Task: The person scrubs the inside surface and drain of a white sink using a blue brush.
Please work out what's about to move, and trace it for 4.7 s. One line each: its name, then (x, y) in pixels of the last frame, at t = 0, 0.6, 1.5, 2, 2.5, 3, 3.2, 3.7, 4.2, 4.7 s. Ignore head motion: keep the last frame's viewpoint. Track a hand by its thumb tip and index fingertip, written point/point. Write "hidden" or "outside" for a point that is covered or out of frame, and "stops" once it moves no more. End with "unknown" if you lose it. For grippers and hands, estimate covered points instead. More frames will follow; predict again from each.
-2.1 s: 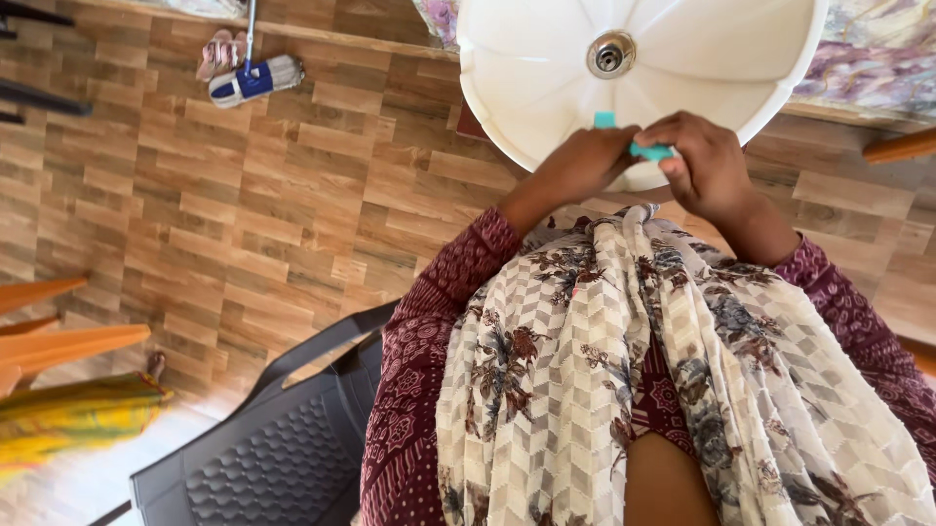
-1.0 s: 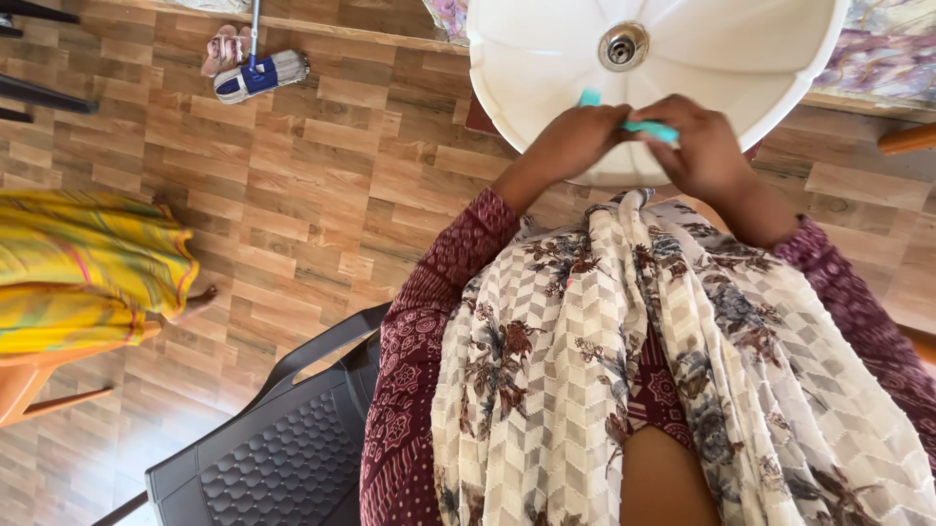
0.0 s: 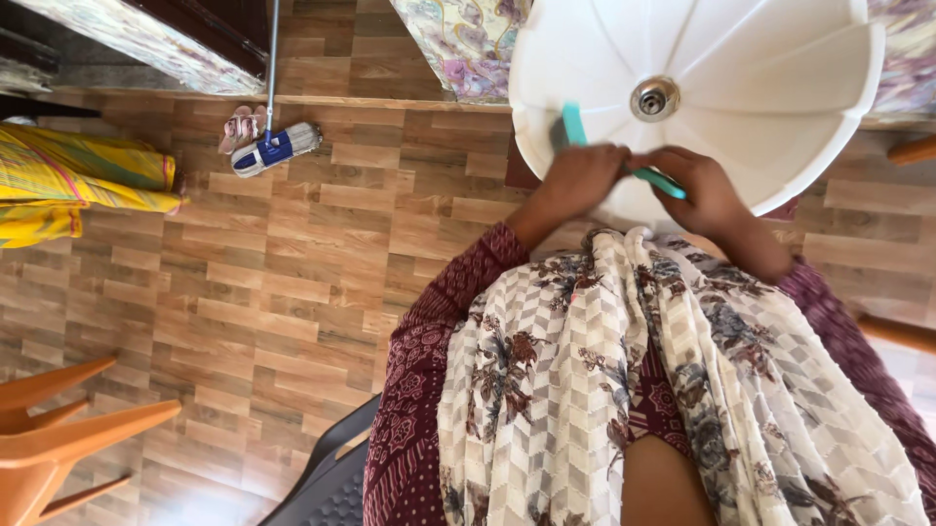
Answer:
turquoise scrub brush: (608, 156) (619, 160) (618, 155) (590, 132) (589, 117) (612, 117) (618, 66) (626, 41) (620, 40) (630, 52)
left hand: (634, 169)/(622, 162) (635, 177)/(634, 165) (627, 173)/(627, 164) (592, 147)/(601, 135) (583, 135)/(599, 123) (604, 138)/(622, 116) (603, 107)/(623, 81) (605, 79)/(628, 53) (606, 78)/(622, 56) (620, 82)/(640, 59)
right hand: (656, 185)/(634, 167) (650, 193)/(632, 172) (643, 201)/(631, 178) (617, 184)/(603, 157) (610, 174)/(593, 146) (628, 174)/(615, 142) (628, 136)/(617, 106) (625, 112)/(619, 87) (628, 108)/(622, 84) (640, 119)/(633, 92)

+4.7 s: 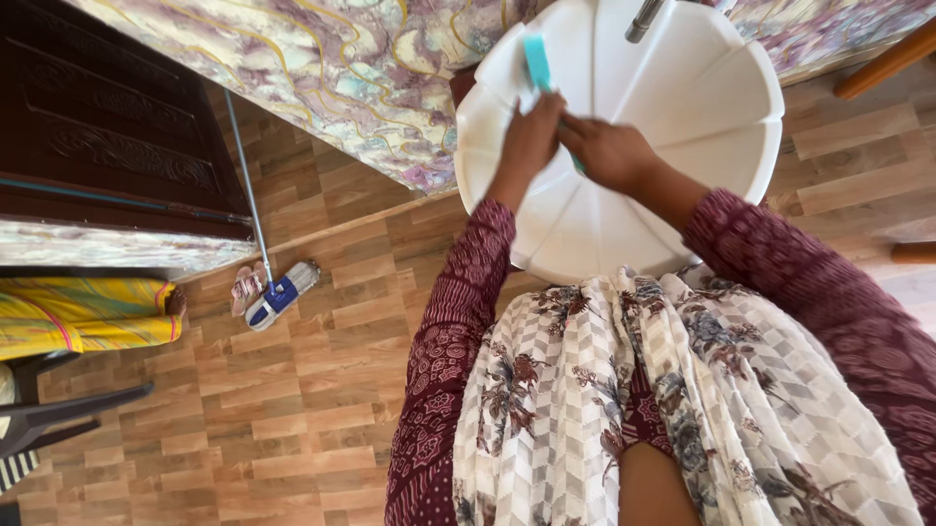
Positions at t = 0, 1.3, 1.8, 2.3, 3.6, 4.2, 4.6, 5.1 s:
turquoise scrub brush: (553, 105) (591, 125) (625, 104) (636, 107) (617, 209) (614, 187) (628, 198) (612, 202)
left hand: (556, 128)/(565, 105) (589, 152)/(597, 119) (626, 171)/(629, 120) (639, 172)/(655, 120) (656, 246)/(673, 191) (630, 204)/(635, 173) (637, 206)/(629, 201) (618, 208)/(612, 199)
right hand: (582, 156)/(567, 137) (604, 170)/(597, 160) (636, 168)/(626, 140) (647, 167)/(647, 148) (655, 231)/(652, 213) (639, 213)/(628, 191) (649, 202)/(634, 191) (631, 206)/(618, 196)

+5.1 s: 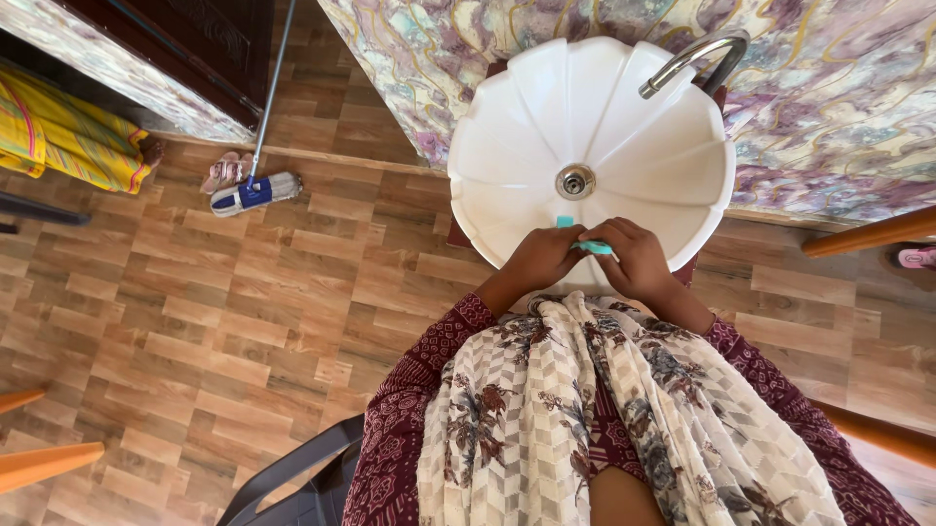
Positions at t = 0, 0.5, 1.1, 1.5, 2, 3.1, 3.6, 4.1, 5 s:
turquoise scrub brush: (579, 240) (564, 239) (542, 233) (533, 206) (527, 214) (552, 215) (571, 217) (576, 229) (570, 236)
left hand: (583, 248)/(582, 239) (582, 248)/(573, 238) (562, 246)/(550, 238) (550, 220)/(543, 208) (546, 227)/(540, 216) (564, 227)/(565, 216) (575, 236)/(581, 224) (588, 246)/(589, 239) (577, 244)/(581, 232)
right hand: (593, 250)/(586, 236) (596, 252)/(584, 236) (579, 261)/(567, 234) (567, 237)/(552, 210) (559, 250)/(537, 220) (572, 243)/(559, 222) (583, 246)/(572, 228) (596, 254)/(582, 237) (591, 254)/(580, 236)

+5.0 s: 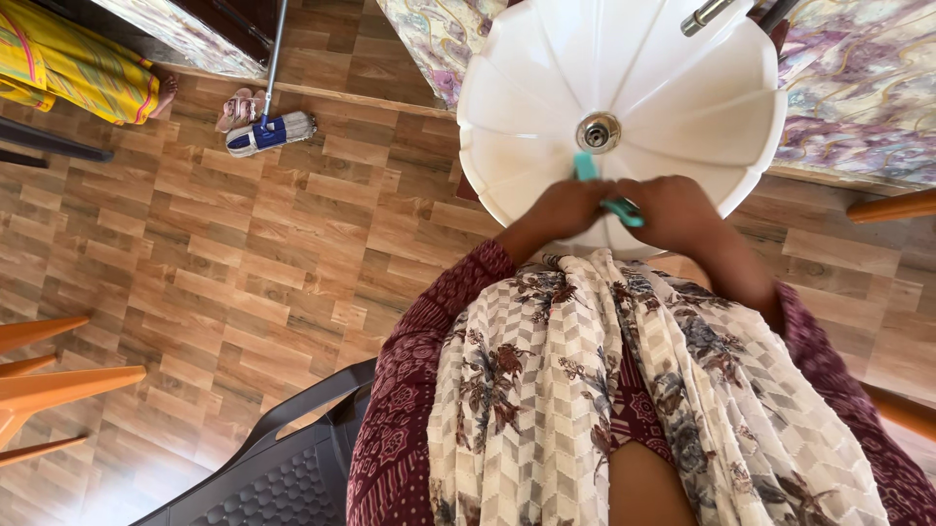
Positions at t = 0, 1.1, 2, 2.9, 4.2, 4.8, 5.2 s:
turquoise scrub brush: (603, 194) (571, 152) (610, 167) (621, 151) (605, 197) (599, 211) (598, 170)
left hand: (609, 203)/(614, 190) (577, 178)/(588, 149) (612, 181)/(621, 171) (620, 171)/(631, 160) (619, 207)/(616, 199) (612, 221)/(606, 210) (609, 184)/(611, 173)
right hand: (625, 214)/(614, 195) (590, 184)/(584, 158) (627, 206)/(624, 188) (634, 200)/(632, 179) (637, 220)/(633, 204) (628, 237)/(624, 218) (624, 213)/(615, 184)

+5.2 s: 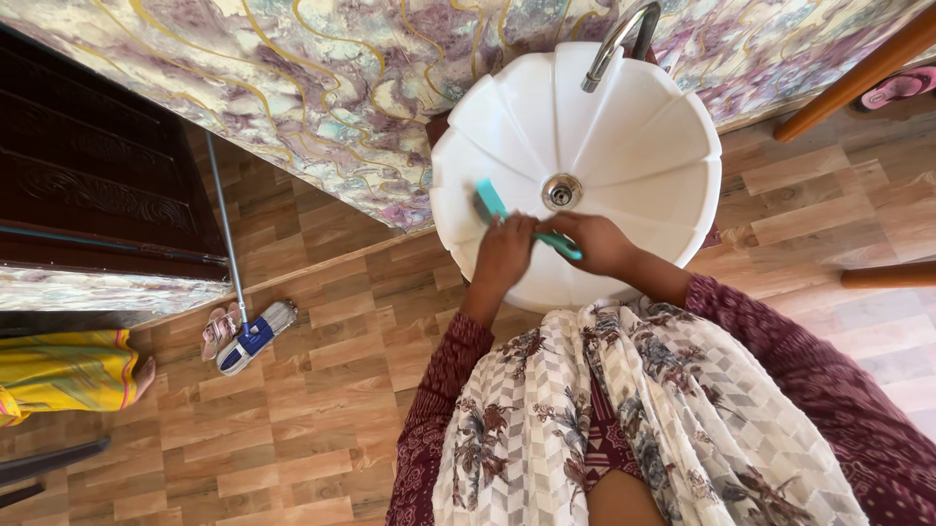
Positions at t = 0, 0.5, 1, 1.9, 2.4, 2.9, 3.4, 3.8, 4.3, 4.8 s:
turquoise scrub brush: (522, 228) (521, 218) (515, 221) (553, 260) (535, 243) (540, 223) (533, 234) (546, 245) (549, 255) (554, 248)
left hand: (537, 234)/(534, 224) (537, 230)/(535, 220) (531, 232)/(527, 221) (564, 263)/(554, 259) (540, 254)/(537, 244) (538, 244)/(544, 227) (540, 247)/(545, 226) (553, 255)/(552, 247) (554, 268)/(556, 253) (560, 258)/(560, 248)
right hand: (561, 251)/(540, 232) (561, 255)/(539, 228) (554, 257)/(530, 231) (586, 268)/(565, 252) (546, 254)/(537, 244) (548, 250)/(529, 234) (554, 254)/(537, 238) (561, 251)/(551, 240) (565, 269)/(549, 255) (567, 262)/(553, 247)

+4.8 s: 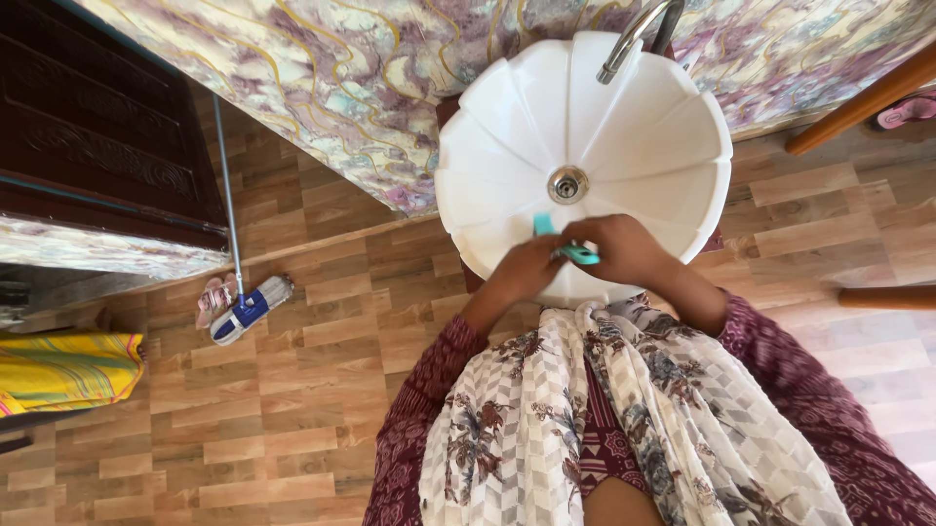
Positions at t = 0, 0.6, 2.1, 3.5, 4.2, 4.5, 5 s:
turquoise scrub brush: (560, 244) (569, 237) (537, 220) (575, 233) (557, 212) (541, 215) (535, 209)
left hand: (565, 255)/(566, 246) (574, 253)/(577, 233) (553, 239)/(551, 218) (573, 245)/(581, 227) (569, 224)/(571, 207) (559, 224)/(555, 205) (547, 222)/(549, 205)
right hand: (572, 259)/(560, 242) (578, 255)/(566, 244) (559, 246)/(543, 235) (580, 262)/(563, 255) (561, 229)/(550, 226) (558, 224)/(542, 217) (545, 230)/(533, 219)

